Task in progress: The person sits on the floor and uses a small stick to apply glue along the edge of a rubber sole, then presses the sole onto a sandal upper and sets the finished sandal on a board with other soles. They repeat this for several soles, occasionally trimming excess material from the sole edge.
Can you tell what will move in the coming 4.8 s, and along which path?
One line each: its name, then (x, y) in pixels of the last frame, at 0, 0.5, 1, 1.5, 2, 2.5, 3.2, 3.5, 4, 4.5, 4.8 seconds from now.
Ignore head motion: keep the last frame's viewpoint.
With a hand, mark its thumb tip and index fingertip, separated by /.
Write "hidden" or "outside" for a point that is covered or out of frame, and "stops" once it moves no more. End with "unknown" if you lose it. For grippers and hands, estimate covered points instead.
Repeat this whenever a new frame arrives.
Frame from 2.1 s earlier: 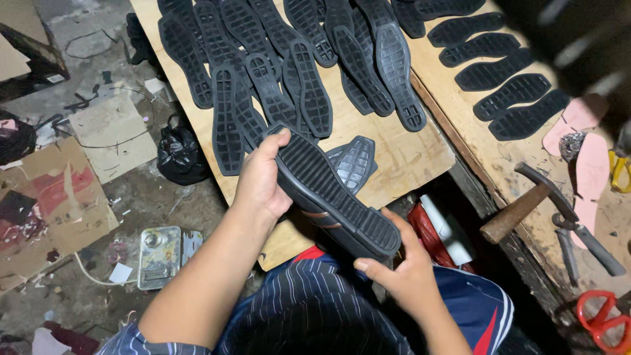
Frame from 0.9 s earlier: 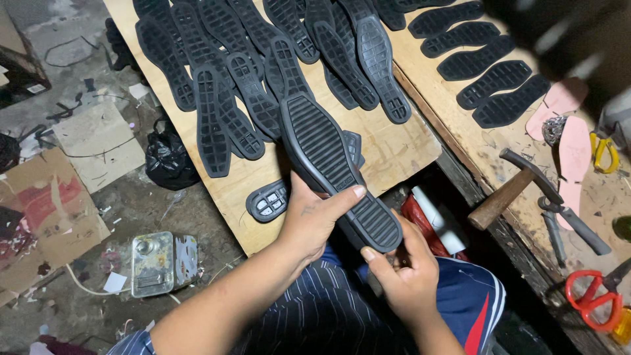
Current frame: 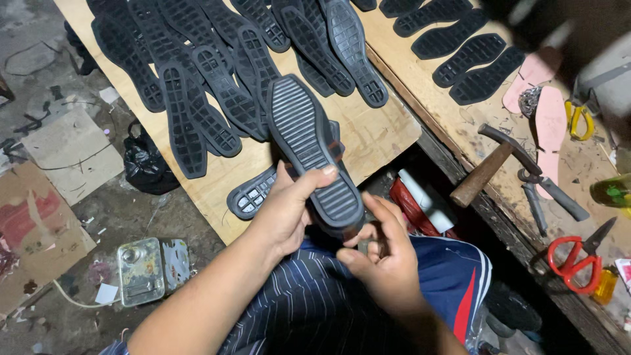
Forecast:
black shoe upper with brown strap on a last: (325, 156) (325, 161) (336, 168) (321, 191) (345, 188) (347, 190) (338, 172) (315, 177) (310, 176) (299, 168) (293, 163)
black ribbed rubber sole: (314, 153) (314, 161) (313, 168) (345, 181) (320, 181) (323, 183) (319, 166) (316, 165) (311, 162) (309, 154) (302, 149)
thin yellow stick: hidden hidden hidden hidden (370, 226) (356, 227) (394, 232) (388, 227) (381, 234) (370, 237) (359, 241)
left hand: (331, 173)/(319, 151) (327, 174)/(321, 158) (328, 204)/(329, 161) (352, 228)/(330, 164) (337, 232)/(336, 173) (338, 235)/(335, 173) (336, 195)/(324, 160) (330, 181)/(320, 159) (327, 177)/(311, 154) (331, 174)/(306, 151) (331, 174)/(296, 147)
right hand: (344, 253)/(365, 198) (338, 237)/(366, 202) (342, 261)/(356, 238) (354, 229)/(367, 204) (391, 262)/(390, 243) (369, 261)/(370, 244) (379, 230)/(380, 228) (375, 227)/(376, 226) (372, 233)/(371, 231) (362, 241)/(363, 234) (351, 250)/(354, 238)

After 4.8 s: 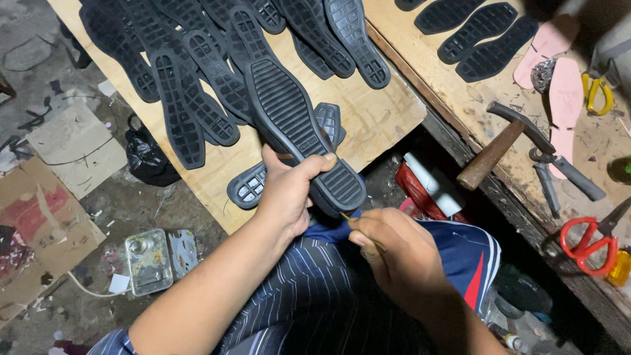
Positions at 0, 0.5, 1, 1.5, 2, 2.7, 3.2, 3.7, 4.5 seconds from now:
black shoe upper with brown strap on a last: (292, 150) (300, 160) (310, 170) (320, 174) (324, 179) (342, 184) (345, 189) (344, 200) (349, 200)
black ribbed rubber sole: (301, 135) (315, 140) (329, 144) (344, 153) (348, 160) (325, 184) (320, 186) (351, 220) (350, 225)
thin yellow stick: (361, 229) (331, 203) (357, 223) (355, 219) (345, 208) (358, 203) hidden hidden (394, 233)
left hand: (331, 160)/(295, 133) (345, 174)/(305, 140) (353, 190)/(313, 140) (359, 201)/(315, 147) (357, 210)/(322, 156) (340, 227)/(330, 163) (331, 234)/(334, 173) (338, 265)/(334, 190) (366, 219)/(362, 187)
right hand: (353, 237)/(356, 225) (335, 231)/(331, 213) (353, 227)/(352, 211) (350, 226)/(350, 213) (356, 233)/(354, 218) (356, 227)/(359, 211) (392, 213)/(385, 193) (358, 236)/(363, 200) (367, 245)/(371, 207)

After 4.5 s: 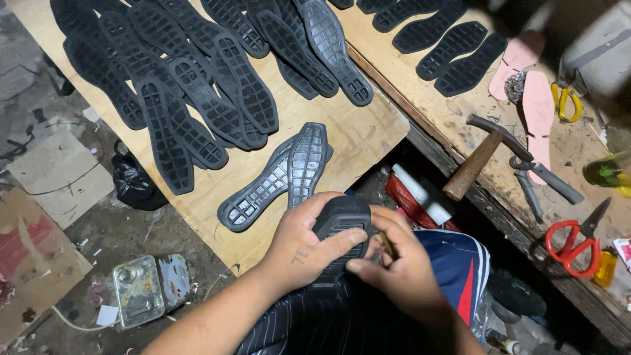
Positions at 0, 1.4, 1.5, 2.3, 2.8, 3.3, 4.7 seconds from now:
black shoe upper with brown strap on a last: (340, 217) (333, 214) (329, 212) (311, 222) (304, 223) (303, 220) (307, 229)
black ribbed rubber sole: (342, 242) (336, 243) (331, 241) (298, 225) (287, 224) stops
thin yellow stick: (386, 247) (372, 225) (365, 224) (327, 241) (324, 243) (317, 229) (331, 225)
left hand: (357, 236)/(351, 204) (350, 232)/(343, 205) (345, 230)/(338, 204) (293, 197)/(290, 184) (272, 177)/(277, 173) stops
right hand: (361, 260)/(362, 222) (387, 257)/(388, 243) (376, 261)/(378, 244) (331, 282)/(327, 262) (329, 280)/(326, 261) (320, 266)/(318, 245) (339, 260)/(338, 240)

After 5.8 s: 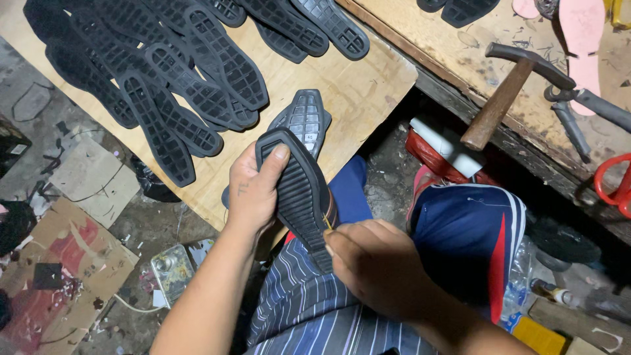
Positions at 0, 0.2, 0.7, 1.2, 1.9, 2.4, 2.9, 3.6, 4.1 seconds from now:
black shoe upper with brown strap on a last: (317, 200) (309, 199) (323, 198) (390, 178) (390, 176) (394, 183) (408, 223) (399, 226) (407, 216)
black ribbed rubber sole: (297, 197) (290, 201) (310, 199) (396, 192) (396, 190) (400, 198) (414, 219) (404, 207) (405, 234)
thin yellow stick: (327, 224) (333, 220) (394, 207) (424, 218) (424, 205) hidden hidden hidden hidden
left hand: (283, 150)/(288, 147) (263, 145)/(277, 147) (307, 151)/(307, 146) (413, 191)/(391, 165) (403, 194)/(394, 172) (417, 206)/(391, 159) (386, 266)/(379, 198) (367, 237)/(381, 200) (368, 260)/(378, 232)
right hand: (335, 257)/(329, 238) (345, 246)/(341, 231) (401, 226)/(399, 208) (422, 222)/(423, 209) (417, 206)/(418, 194) (446, 192)/(440, 168) (473, 203)/(471, 209) (469, 211)/(463, 225) (467, 238)/(462, 229)

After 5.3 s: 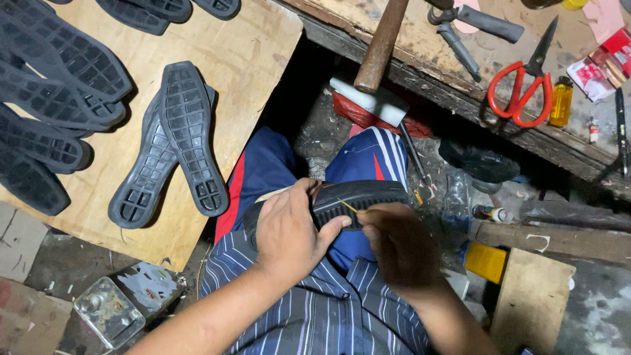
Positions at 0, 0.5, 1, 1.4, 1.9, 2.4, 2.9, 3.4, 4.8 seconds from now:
black shoe upper with brown strap on a last: (330, 193) (329, 194) (332, 195) (340, 192) (337, 192) (335, 192) (342, 207) (336, 185) outside
black ribbed rubber sole: (340, 207) (336, 207) (343, 209) (353, 207) (350, 207) (348, 208) (420, 202) (462, 198) hidden
thin yellow stick: (350, 207) (335, 212) (381, 203) (393, 204) (387, 202) hidden hidden hidden hidden
left hand: (346, 222)/(312, 180) (341, 223)/(313, 184) (343, 224)/(312, 184) (342, 224)/(319, 188) (343, 223)/(320, 188) (343, 225)/(321, 187) (340, 233)/(342, 189) (321, 213)/(327, 166) (311, 209)/(309, 161)
right hand: (369, 226)/(366, 216) (356, 229)/(348, 221) (400, 227)/(397, 219) (414, 227)/(409, 221) (404, 221)/(400, 218) (422, 210)/(414, 203) (419, 227)/(421, 209) (481, 166)/(487, 159) outside

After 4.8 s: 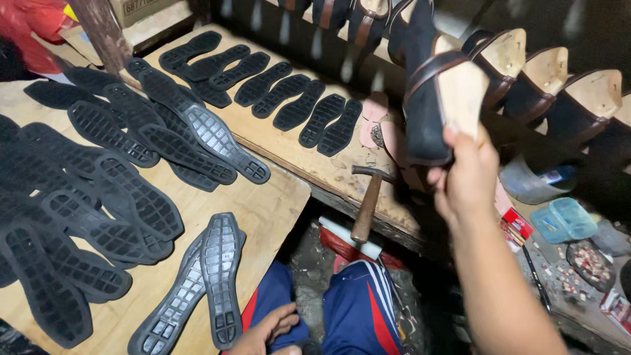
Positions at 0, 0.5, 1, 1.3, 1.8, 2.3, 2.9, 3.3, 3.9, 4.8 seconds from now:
black shoe upper with brown strap on a last: (442, 89) (451, 44) (411, 15) hidden hidden hidden hidden hidden hidden hidden
black ribbed rubber sole: hidden hidden hidden hidden outside outside (264, 211) (265, 218) stops
thin yellow stick: hidden hidden (421, 28) hidden hidden hidden hidden hidden (277, 316) (280, 321)
black shoe upper with brown strap and pink insole: (496, 67) (496, 67) (456, 25) (478, 33) (215, 297) (107, 353) outside (199, 346) (185, 315) (205, 309)
black rubber sole with grid backing: (223, 278) (223, 278) (223, 278) (223, 278) (223, 278) (223, 278) (223, 278) (233, 268) (213, 313) (215, 326)
right hand: (451, 134)/(443, 131) (446, 26)/(471, 18) (406, 38)/outside (518, 48)/(510, 45) (311, 290)/(293, 288) (306, 351)/(305, 333) (274, 225)/(289, 208) (239, 265)/(247, 259) (249, 346)/(261, 279) (253, 346)/(257, 278)

